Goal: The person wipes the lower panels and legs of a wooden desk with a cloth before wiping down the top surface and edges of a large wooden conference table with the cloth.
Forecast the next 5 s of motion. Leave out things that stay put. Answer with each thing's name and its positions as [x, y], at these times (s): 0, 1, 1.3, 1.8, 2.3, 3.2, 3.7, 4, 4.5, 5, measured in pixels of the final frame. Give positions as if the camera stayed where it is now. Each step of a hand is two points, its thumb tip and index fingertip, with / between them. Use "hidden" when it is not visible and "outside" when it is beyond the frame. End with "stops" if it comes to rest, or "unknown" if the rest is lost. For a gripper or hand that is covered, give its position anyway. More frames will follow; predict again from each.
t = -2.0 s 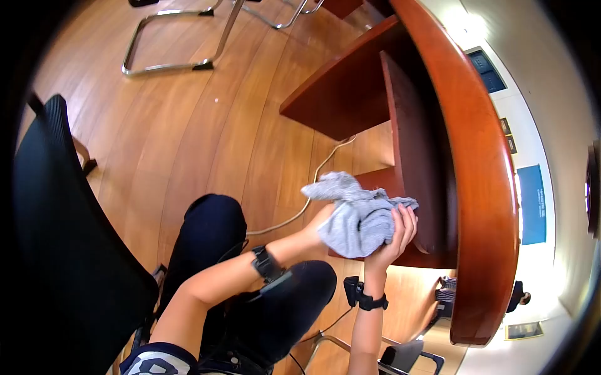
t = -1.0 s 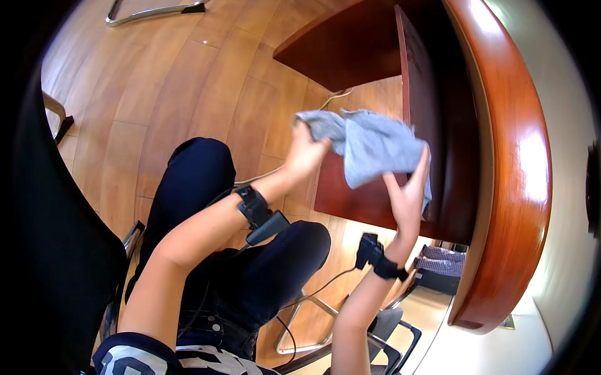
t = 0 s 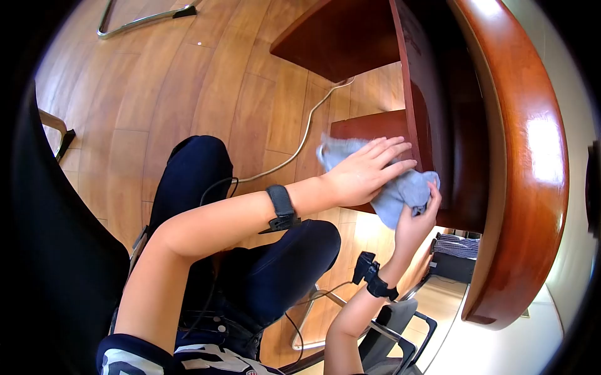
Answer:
grey-blue cleaning cloth: [399, 190] [402, 126] [385, 138] [386, 130] [393, 151] [394, 147] [391, 141] [391, 148] [393, 153] [394, 157]
left hand: [382, 180]/[411, 163] [391, 143]/[396, 102] [395, 155]/[426, 144] [426, 160]/[439, 138] [420, 157]/[424, 144] [415, 160]/[424, 147] stops
right hand: [414, 203]/[430, 184] [411, 89]/[414, 76] [431, 154]/[434, 141] [439, 145]/[424, 140] [446, 151]/[445, 143] [416, 102]/[414, 87] [407, 104]/[408, 82] [421, 94]/[418, 92] [446, 136]/[431, 139] [419, 197]/[432, 186]

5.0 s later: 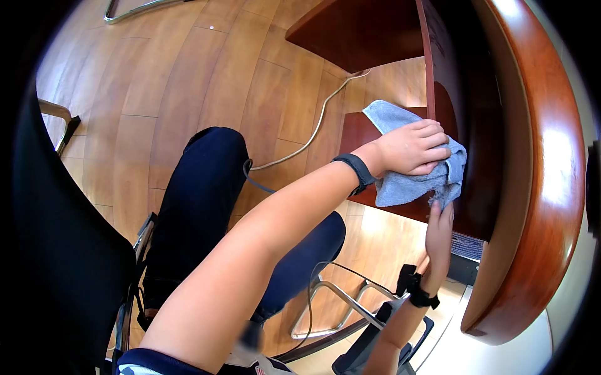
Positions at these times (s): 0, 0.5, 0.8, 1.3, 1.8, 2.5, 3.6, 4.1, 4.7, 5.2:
grey-blue cleaning cloth: [415, 159] [416, 164] [431, 148] [444, 103] [432, 58] [417, 48] [422, 36] [420, 29] [430, 33] [431, 67]
left hand: [436, 163]/[448, 153] [441, 151]/[449, 135] [432, 133]/[445, 121] [447, 92]/[447, 81] [446, 83]/[449, 76] [437, 48]/[438, 45] [436, 45]/[438, 38] [435, 40]/[437, 32] [454, 51]/[445, 42] [444, 105]/[450, 90]
right hand: [436, 202]/[449, 191] [427, 176]/[442, 165] [435, 146]/[473, 146] [420, 113]/[451, 104] [413, 87]/[425, 73] [412, 62]/[419, 48] [424, 50]/[421, 51] [443, 37]/[442, 36] [451, 47]/[445, 44] [453, 109]/[454, 100]

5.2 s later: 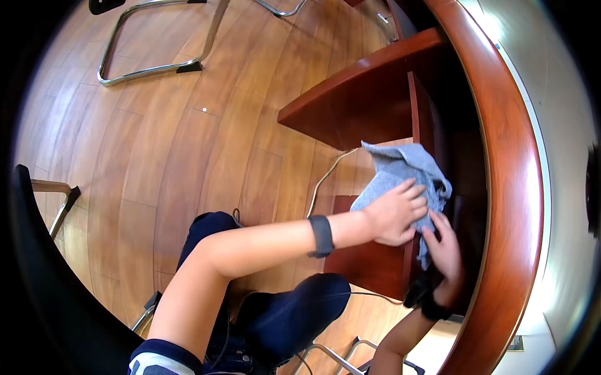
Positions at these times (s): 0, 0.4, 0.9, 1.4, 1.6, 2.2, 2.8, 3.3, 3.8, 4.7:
grey-blue cleaning cloth: [406, 180] [397, 245] [407, 303] [434, 280] [435, 282] [444, 268] [447, 210] [450, 161] [448, 140] [429, 111]
left hand: [412, 231]/[423, 209] [403, 306]/[418, 286] [406, 332]/[411, 324] [411, 314]/[420, 308] [409, 272]/[418, 264] [408, 274]/[415, 267] [400, 272]/[416, 267] [401, 272]/[413, 271] [395, 282]/[406, 282] [402, 283]/[411, 281]
right hand: [424, 229]/[429, 212] [423, 296]/[421, 290] [434, 312]/[428, 308] [433, 279]/[425, 280] [440, 265]/[433, 267] [454, 269]/[447, 273] [454, 197]/[452, 209] [456, 151]/[456, 164] [455, 130]/[456, 140] [421, 93]/[420, 94]

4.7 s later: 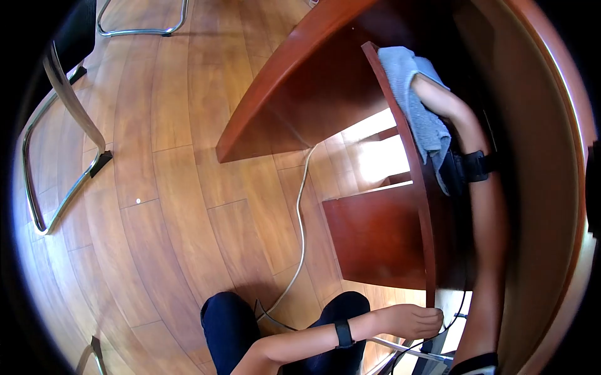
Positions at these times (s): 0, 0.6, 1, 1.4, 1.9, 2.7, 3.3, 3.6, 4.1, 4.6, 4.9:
grey-blue cleaning cloth: [415, 101] [395, 102] [412, 108] [434, 105] [434, 110] [393, 110] [460, 222] [457, 257] [435, 174] [392, 90] [389, 114]
left hand: [429, 324]/[438, 321] [425, 324]/[437, 321] [421, 331]/[435, 325] [427, 329]/[437, 324] [426, 325]/[437, 321] [423, 328]/[437, 322] [423, 330]/[436, 324] [422, 330]/[437, 325] [412, 341]/[432, 332] [411, 343]/[434, 331] [421, 340]/[441, 329]
right hand: [397, 77]/[390, 72] [381, 101]/[376, 88] [422, 100]/[416, 102] [447, 109]/[444, 115] [441, 101]/[442, 113] [394, 102]/[407, 84] [470, 252]/[466, 236] [451, 294]/[460, 273] [443, 202]/[447, 173] [384, 69]/[391, 65] [398, 156]/[409, 101]

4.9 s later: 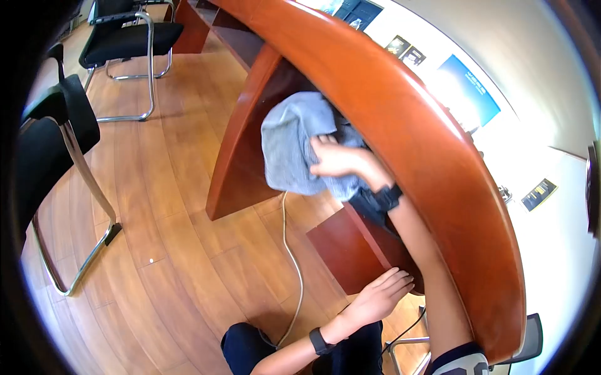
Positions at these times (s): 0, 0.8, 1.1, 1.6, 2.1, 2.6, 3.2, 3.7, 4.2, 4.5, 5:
grey-blue cleaning cloth: [302, 145] [385, 261] [398, 268] [408, 274] [419, 284] [428, 293] [421, 268] [427, 268] [438, 272] [443, 273] [443, 270]
left hand: [397, 296]/[411, 281] [387, 293]/[403, 270] [405, 303]/[417, 284] [425, 295]/[432, 277] [418, 289]/[418, 273] [417, 293]/[435, 279] [414, 288]/[429, 274] [423, 288]/[438, 275] [442, 268]/[450, 256] [439, 279]/[450, 260] [436, 284]/[448, 266]
right hand: [316, 169]/[315, 132] [415, 296]/[410, 277] [425, 288]/[426, 275] [429, 287]/[436, 266] [439, 299]/[449, 290] [441, 286]/[442, 282] [430, 281]/[436, 276] [440, 277]/[446, 273] [448, 259]/[451, 255] [448, 262]/[452, 258] [444, 263]/[451, 258]

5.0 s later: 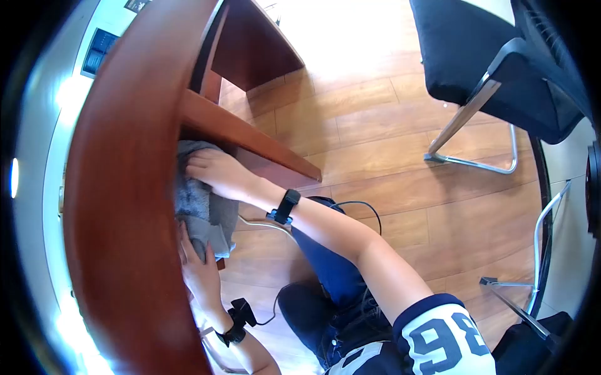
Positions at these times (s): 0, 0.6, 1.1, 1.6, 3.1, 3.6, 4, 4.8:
grey-blue cleaning cloth: [205, 199] [187, 320] outside outside [137, 372] outside outside outside
left hand: [206, 245]/[181, 223] [250, 342]/[243, 336] outside outside [126, 373]/[117, 359] outside/[128, 367] outside outside
right hand: [205, 178]/[191, 174] [271, 292]/[250, 289] outside unknown

